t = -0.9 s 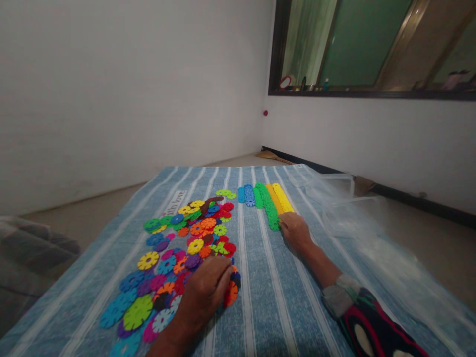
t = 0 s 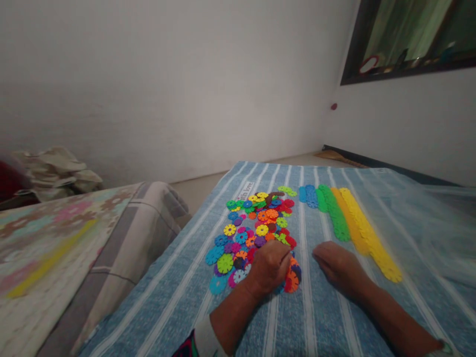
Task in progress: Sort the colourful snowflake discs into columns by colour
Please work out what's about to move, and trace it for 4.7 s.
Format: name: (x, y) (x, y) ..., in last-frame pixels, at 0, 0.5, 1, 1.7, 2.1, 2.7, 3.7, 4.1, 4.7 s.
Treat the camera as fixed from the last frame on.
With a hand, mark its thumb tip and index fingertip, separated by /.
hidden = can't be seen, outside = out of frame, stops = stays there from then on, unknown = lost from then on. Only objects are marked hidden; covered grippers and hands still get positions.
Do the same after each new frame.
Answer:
left hand: (289, 254)/(291, 259) (284, 252)/(287, 255) (273, 242)/(275, 245) (280, 237)/(277, 225) (273, 231)/(268, 226) (271, 218)/(266, 212) (264, 220)/(259, 215) (250, 224)/(245, 227) (242, 206)/(236, 205)

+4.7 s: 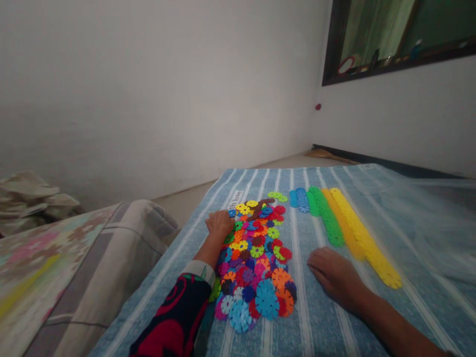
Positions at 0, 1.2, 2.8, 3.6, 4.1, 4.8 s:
left hand: (232, 219)/(225, 219) (308, 211)/(310, 213) unknown

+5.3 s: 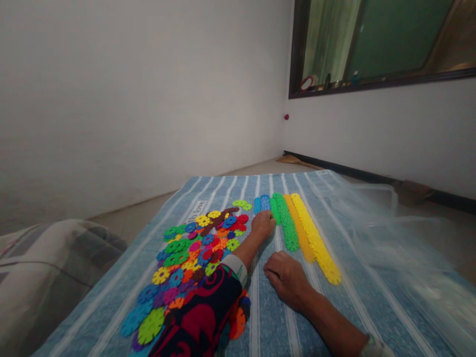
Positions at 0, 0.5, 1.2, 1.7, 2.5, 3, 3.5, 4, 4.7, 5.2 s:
left hand: (272, 221)/(274, 221) (272, 224)/(274, 222) (226, 237)/(229, 238) (212, 243)/(216, 246) (180, 258)/(181, 254) (207, 263)/(207, 262) (222, 275)/(223, 269) (225, 282)/(226, 284) (176, 274)/(185, 270) (199, 261)/(207, 262)
right hand: (269, 271)/(268, 278) (269, 272)/(268, 280) (269, 275)/(269, 283) (270, 275)/(269, 283) (270, 277)/(269, 284) (271, 281)/(271, 285) (271, 282)/(271, 284) (272, 281)/(271, 284) (272, 280)/(271, 283) (271, 277)/(269, 282)

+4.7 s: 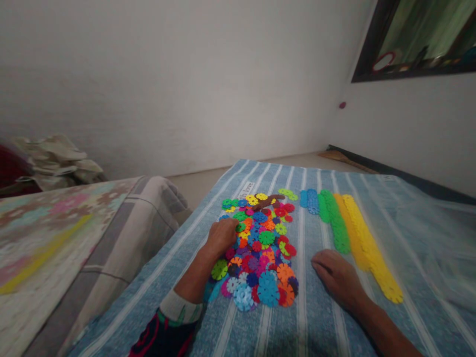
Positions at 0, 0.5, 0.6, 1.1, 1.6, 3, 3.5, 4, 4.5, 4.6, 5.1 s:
small green snowflake disc: hidden (258, 227) (272, 235) (302, 259) (341, 240) hidden (344, 244) hidden hidden hidden hidden
small green snowflake disc: hidden hidden hidden hidden hidden (267, 228) (303, 257) (341, 243) (342, 247) (339, 245) hidden
left hand: (232, 232)/(237, 231) (254, 228)/(258, 231) (268, 235)/(272, 240) (295, 261)/(299, 269) (264, 227)/(264, 224) (263, 225)/(265, 230) (299, 257)/(298, 263) (287, 248)/(286, 255) (280, 241)/(281, 245) (279, 240)/(279, 243) (262, 228)/(264, 228)
right hand: (315, 264)/(312, 267) (316, 261)/(312, 265) (316, 260)/(311, 262) (307, 263)/(300, 265) (348, 238)/(342, 241) (329, 249)/(324, 246) (313, 258)/(308, 260) (348, 241)/(346, 247) (347, 243)/(345, 244) (341, 244)/(338, 242) (336, 246)/(333, 245)

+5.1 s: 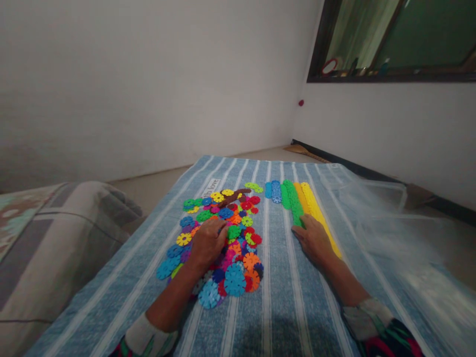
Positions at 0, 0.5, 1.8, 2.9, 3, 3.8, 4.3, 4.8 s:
small green snowflake disc: hidden hidden (296, 228) hidden hidden (300, 236) stops
left hand: (227, 227)/(229, 227) (234, 236)/(231, 231) (253, 242)/(253, 247) (254, 255)/(254, 253) (254, 256)/(254, 252) (250, 254)/(251, 249) (209, 209)/(214, 206) (204, 209)/(204, 211)
right hand: (296, 231)/(293, 231) (292, 233)/(290, 234) (300, 227)/(298, 230) (284, 249)/(282, 253) (283, 250)/(283, 254) (282, 250)/(282, 254) (282, 248)/(281, 253) (282, 248)/(279, 251)

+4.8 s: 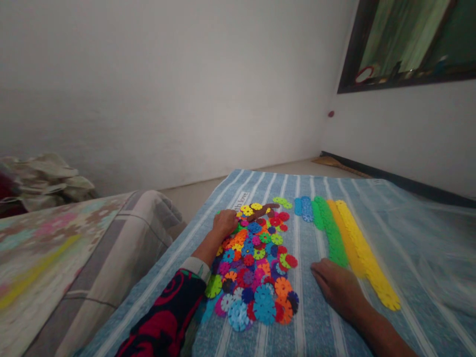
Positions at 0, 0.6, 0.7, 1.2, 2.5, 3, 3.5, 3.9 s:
small yellow snowflake disc: hidden hidden hidden (307, 254) hidden (359, 271) stops
left hand: (236, 219)/(236, 220) (239, 212)/(237, 214) (241, 210)/(240, 215) (303, 248)/(300, 260) (251, 220)/(253, 221) (249, 214)/(254, 211) (239, 216)/(238, 219) (246, 212)/(246, 212)
right hand: (317, 271)/(314, 275) (316, 270)/(314, 275) (316, 269)/(314, 275) (314, 258)/(308, 253) (350, 260)/(345, 262) (314, 274)/(315, 284) stops

